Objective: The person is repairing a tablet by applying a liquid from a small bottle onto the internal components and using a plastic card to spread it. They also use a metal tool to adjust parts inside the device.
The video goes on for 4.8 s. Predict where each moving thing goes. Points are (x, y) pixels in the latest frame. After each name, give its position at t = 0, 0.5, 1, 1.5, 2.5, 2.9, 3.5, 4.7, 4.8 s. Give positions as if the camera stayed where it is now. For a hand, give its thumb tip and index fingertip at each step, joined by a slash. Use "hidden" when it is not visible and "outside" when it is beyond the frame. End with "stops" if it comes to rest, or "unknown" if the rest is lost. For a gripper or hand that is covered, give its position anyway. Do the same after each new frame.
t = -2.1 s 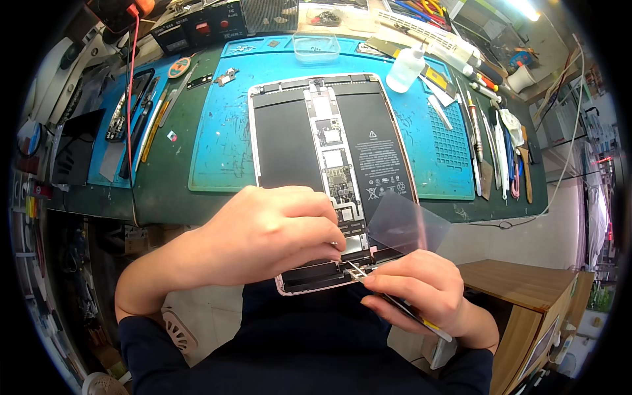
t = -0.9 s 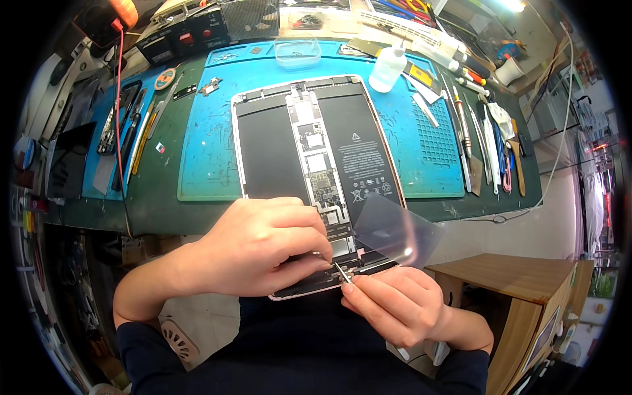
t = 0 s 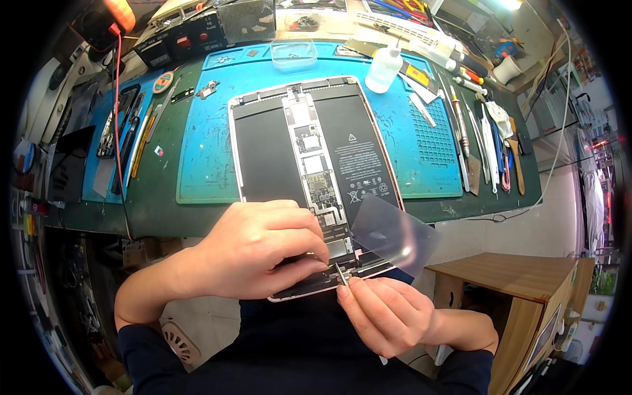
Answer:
metal tweezers with yellow band: (359, 311) (364, 312) (361, 311) (360, 311) (365, 312) (359, 310) (360, 308) (400, 279) (391, 278)
left hand: (313, 265)/(317, 257) (316, 264)/(316, 258) (314, 266)/(318, 258) (313, 267)/(317, 258) (313, 268)/(318, 257) (310, 265)/(317, 256) (317, 270)/(342, 241) (336, 264)/(369, 208) (339, 261)/(373, 217)
right hand: (354, 296)/(349, 287) (354, 296)/(351, 286) (355, 293)/(351, 283) (353, 291)/(351, 282) (356, 290)/(356, 278) (356, 288)/(355, 275) (354, 286)/(352, 278) (370, 275)/(371, 252) (367, 270)/(367, 251)

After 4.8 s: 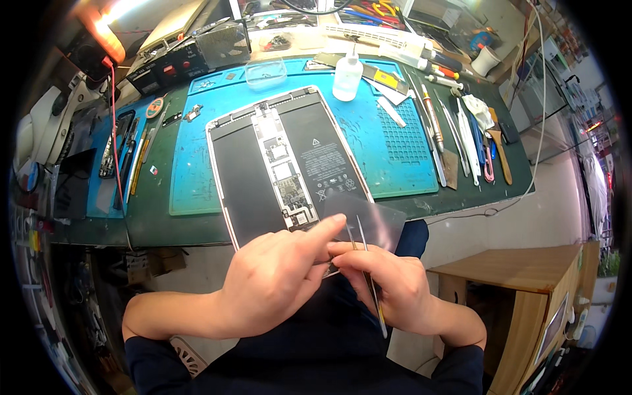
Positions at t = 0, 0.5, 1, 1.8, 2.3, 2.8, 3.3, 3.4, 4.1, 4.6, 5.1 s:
metal tweezers with yellow band: (369, 276) (356, 265) (361, 279) (352, 291) (360, 314) (434, 227) (391, 165) stops
small translucent squeeze bottle: (348, 77) (348, 77) (348, 77) (348, 77) (348, 77) (348, 77) (348, 77) (348, 77) (348, 77) (348, 77) (384, 102)
left hand: (317, 263)/(340, 217) (317, 262)/(343, 230) (300, 291)/(309, 253) (281, 283)/(294, 275) (290, 292)/(286, 260) (202, 272)/(195, 224) unknown
right hand: (345, 270)/(340, 251) (344, 255)/(339, 248) (349, 271)/(338, 263) (339, 285)/(335, 287) (346, 343)/(331, 310) (421, 222)/(433, 204) (401, 124)/(408, 91) (377, 107)/(402, 61) (354, 95)/(376, 59) (347, 92)/(361, 72) (384, 145)/(392, 87)

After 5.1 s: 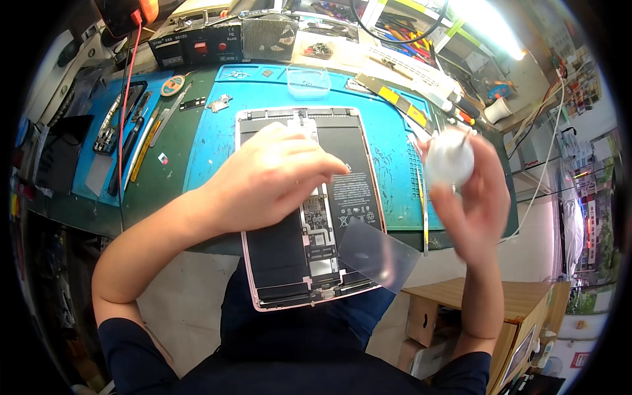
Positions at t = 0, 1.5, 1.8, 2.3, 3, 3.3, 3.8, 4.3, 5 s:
small translucent squeeze bottle: (449, 161) (385, 258) (385, 258) (388, 258) (436, 173) (413, 167) stops
clear plastic card: (379, 256) (379, 256) (379, 256) (379, 256) (379, 256) (379, 256) (360, 251) (351, 250) (351, 254)
left hand: (317, 181)/(343, 170) (305, 204)/(353, 200) (309, 229)/(361, 217) (310, 225)/(363, 212) (302, 204)/(354, 189) (287, 156)/(319, 130) (292, 266)/(309, 213) (267, 270)/(286, 261) (277, 277)/(289, 261)
right hand: (425, 189)/(441, 138) (405, 272)/(383, 244) (402, 275)/(383, 244) (403, 274)/(384, 242) (424, 187)/(435, 145) (413, 183)/(430, 143) (358, 259)/(360, 263) (346, 255)/(361, 268) (344, 259)/(356, 267)

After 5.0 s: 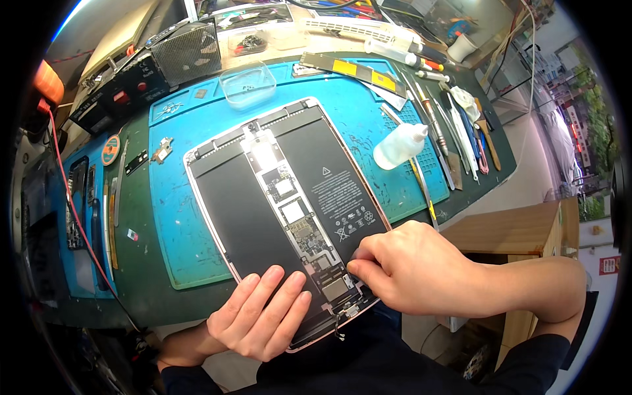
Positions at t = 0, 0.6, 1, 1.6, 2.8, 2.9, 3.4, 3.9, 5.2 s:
clear plastic card: (359, 259) (355, 258) (348, 249) (351, 249) (350, 249) (350, 250) (349, 251) (342, 245) (347, 246)
left hand: (293, 309)/(299, 289) (292, 313)/(298, 290) (289, 308)/(294, 284) (287, 309)/(294, 288) (287, 307)/(295, 287) (288, 309)/(298, 290) (292, 307)/(300, 290) (289, 308)/(297, 288) (277, 297)/(284, 280)
right hand: (354, 268)/(369, 269) (354, 267)/(374, 277) (349, 259)/(376, 262) (343, 264)/(360, 263) (353, 264)/(376, 272) (351, 264)/(370, 272) (352, 264)/(368, 269) (340, 257)/(365, 262) (342, 263)/(365, 257)

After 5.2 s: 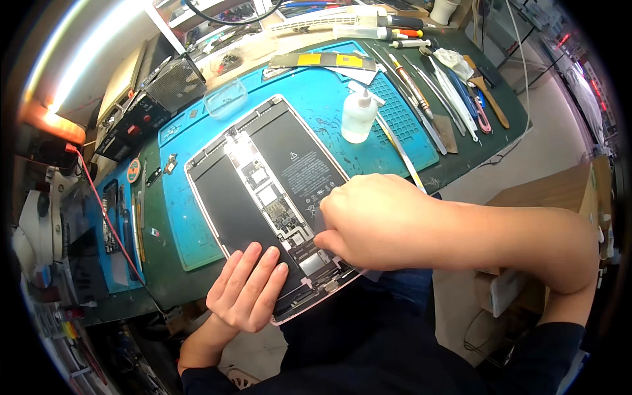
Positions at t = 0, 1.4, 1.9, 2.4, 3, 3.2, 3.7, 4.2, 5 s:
small translucent squeeze bottle: (359, 116) (359, 116) (362, 114) (360, 200) (388, 170) (379, 187) (345, 210) (340, 213) (385, 124)
clear plastic card: (326, 223) (354, 239) (354, 239) (354, 239) (352, 245) (318, 274) (304, 275) (303, 275) (353, 238)
left hand: (273, 276)/(278, 261) (263, 285)/(267, 277) (220, 302)/(218, 307) (319, 216)/(327, 158) (326, 236)/(338, 227) (299, 249)/(307, 249) (277, 252)/(290, 250) (280, 252)/(286, 249) (302, 226)/(329, 205)
right hand: (326, 241)/(354, 235) (364, 207)/(386, 197) (358, 136)/(355, 80) (386, 189)/(345, 175) (403, 177)/(378, 146) (395, 188)/(368, 168) (362, 214)/(339, 199) (356, 223)/(333, 204) (386, 147)/(381, 102)

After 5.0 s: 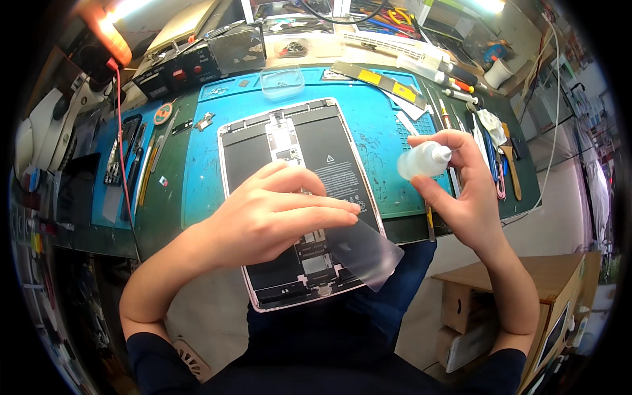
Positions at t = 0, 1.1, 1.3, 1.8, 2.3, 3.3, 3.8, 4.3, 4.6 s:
small translucent squeeze bottle: (423, 161) (376, 216) (373, 218) (376, 213) (403, 147) stops
clear plastic card: (364, 252) (359, 237) (360, 236) (363, 238) (368, 240) (356, 250) (336, 234) (332, 236) (335, 226)
left hand: (315, 226)/(349, 215) (354, 301)/(371, 275) (356, 303)/(374, 278) (356, 306)/(375, 280) (356, 302)/(379, 278) (269, 280)/(283, 266) (275, 270)/(287, 256) (270, 269)/(283, 257) (267, 269)/(279, 256)
right hand: (414, 181)/(424, 140) (399, 213)/(371, 207) (399, 214)/(372, 213) (399, 213)/(378, 207) (405, 166)/(420, 129) (336, 246)/(358, 257) (336, 246)/(353, 258) (328, 249)/(352, 259) (339, 245)/(351, 249)

